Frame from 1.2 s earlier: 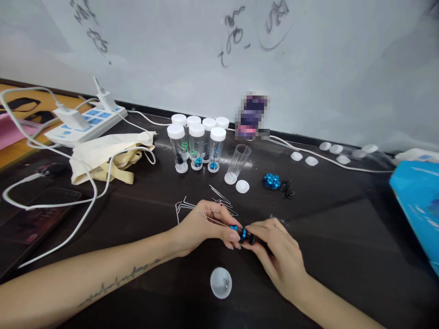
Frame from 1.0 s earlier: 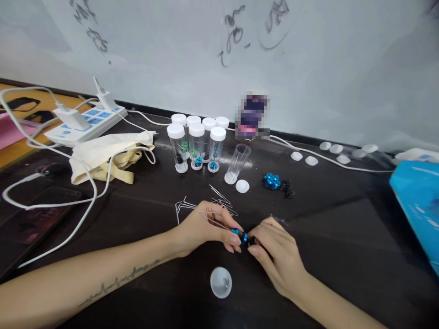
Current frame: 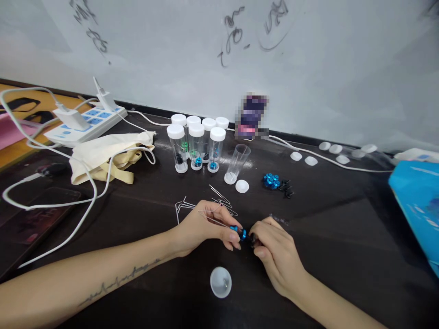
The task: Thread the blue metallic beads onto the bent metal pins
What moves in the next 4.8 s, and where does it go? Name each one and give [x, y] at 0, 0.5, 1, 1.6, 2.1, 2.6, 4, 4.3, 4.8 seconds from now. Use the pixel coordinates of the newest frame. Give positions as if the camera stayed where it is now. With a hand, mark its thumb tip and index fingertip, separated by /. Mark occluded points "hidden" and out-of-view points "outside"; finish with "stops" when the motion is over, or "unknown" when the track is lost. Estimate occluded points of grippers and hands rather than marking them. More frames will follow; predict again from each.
right hand: [260, 249]/[254, 252] [251, 242]/[245, 239] [250, 244]/[247, 246] [248, 243]/[245, 236] [249, 244]/[248, 246] [245, 243]/[247, 244] [250, 242]/[246, 236] [250, 243]/[245, 237] [248, 242]/[246, 239]

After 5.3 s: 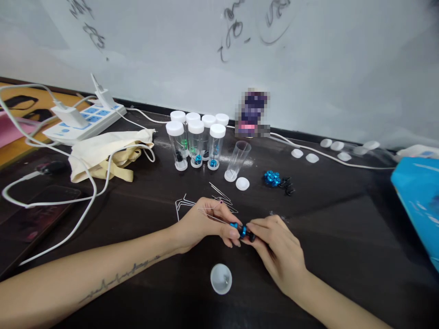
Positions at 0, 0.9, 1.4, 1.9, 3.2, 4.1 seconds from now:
right hand: [252, 237]/[245, 232] [245, 241]/[247, 241] [252, 246]/[250, 249] [249, 238]/[246, 236] [250, 236]/[246, 232] [253, 241]/[248, 232]

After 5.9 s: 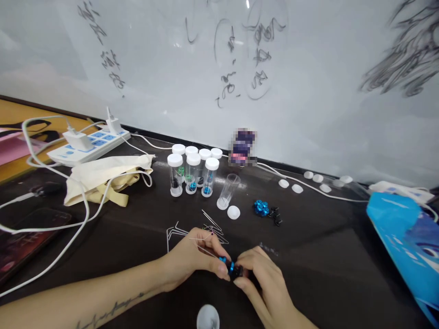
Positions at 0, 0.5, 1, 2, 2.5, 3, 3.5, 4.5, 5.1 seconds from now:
metal pin with blue and black beads: [230, 267] [231, 268] [230, 266] [231, 269] [230, 269] [231, 272] [230, 266] [232, 259] [228, 249]
left hand: [230, 275]/[226, 260] [229, 278]/[225, 261] [230, 274]/[224, 259] [229, 279]/[225, 262] [229, 278]/[225, 263] [230, 283]/[227, 265] [228, 277]/[225, 260] [232, 267]/[223, 252] [226, 256]/[221, 246]
right hand: [238, 276]/[237, 276] [240, 276]/[238, 281] [237, 276]/[235, 273] [237, 278]/[239, 286] [235, 279]/[238, 285] [240, 280]/[239, 290] [238, 276]/[235, 270] [234, 268]/[241, 265] [225, 270]/[231, 242]

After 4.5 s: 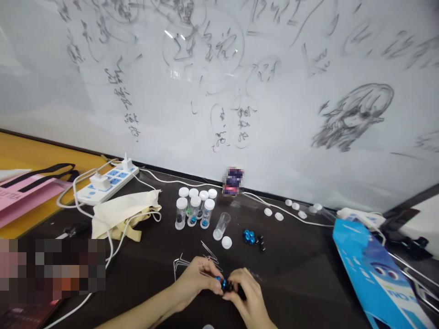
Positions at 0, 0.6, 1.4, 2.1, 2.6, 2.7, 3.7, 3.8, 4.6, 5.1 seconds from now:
left hand: [224, 290]/[218, 279] [220, 283]/[217, 275] [222, 287]/[219, 277] [223, 291]/[219, 280] [221, 287]/[217, 277] [222, 290]/[219, 279] [221, 288]/[218, 278] [220, 286]/[217, 277] [221, 294]/[217, 282] [221, 289]/[218, 280]
right hand: [226, 292]/[231, 289] [220, 293]/[224, 271] [228, 289]/[225, 283] [228, 287]/[228, 293] [227, 288]/[227, 288] [227, 289]/[229, 293] [226, 289]/[228, 293] [227, 290]/[226, 288] [227, 294]/[228, 299] [227, 292]/[227, 289]

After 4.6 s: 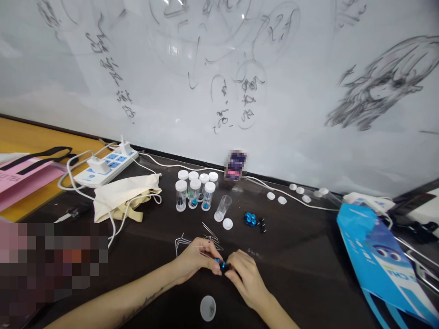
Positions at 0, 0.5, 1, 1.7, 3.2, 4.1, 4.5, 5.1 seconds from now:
right hand: [226, 271]/[228, 275] [227, 269]/[227, 266] [227, 269]/[226, 269] [227, 274]/[230, 276] [227, 268]/[225, 264] [227, 268]/[224, 266] [227, 270]/[228, 276] [230, 261]/[231, 273]

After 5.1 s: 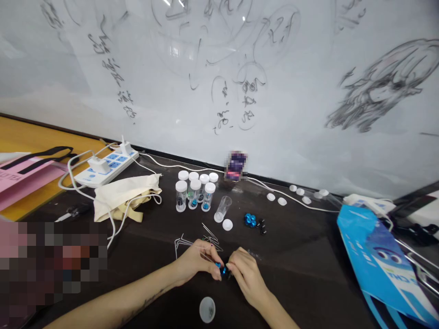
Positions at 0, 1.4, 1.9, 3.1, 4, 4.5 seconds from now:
metal pin with blue and black beads: [222, 269] [222, 263] [222, 261] [223, 264] [222, 258] [222, 259]
left hand: [223, 276]/[220, 265] [222, 270]/[220, 260] [221, 266]/[218, 258] [223, 271]/[221, 261] [221, 261]/[219, 255] [222, 261]/[220, 256]
right hand: [230, 262]/[231, 275] [227, 269]/[231, 276] [225, 270]/[226, 268] [227, 271]/[230, 277] [228, 265]/[225, 263] [226, 267]/[227, 268]

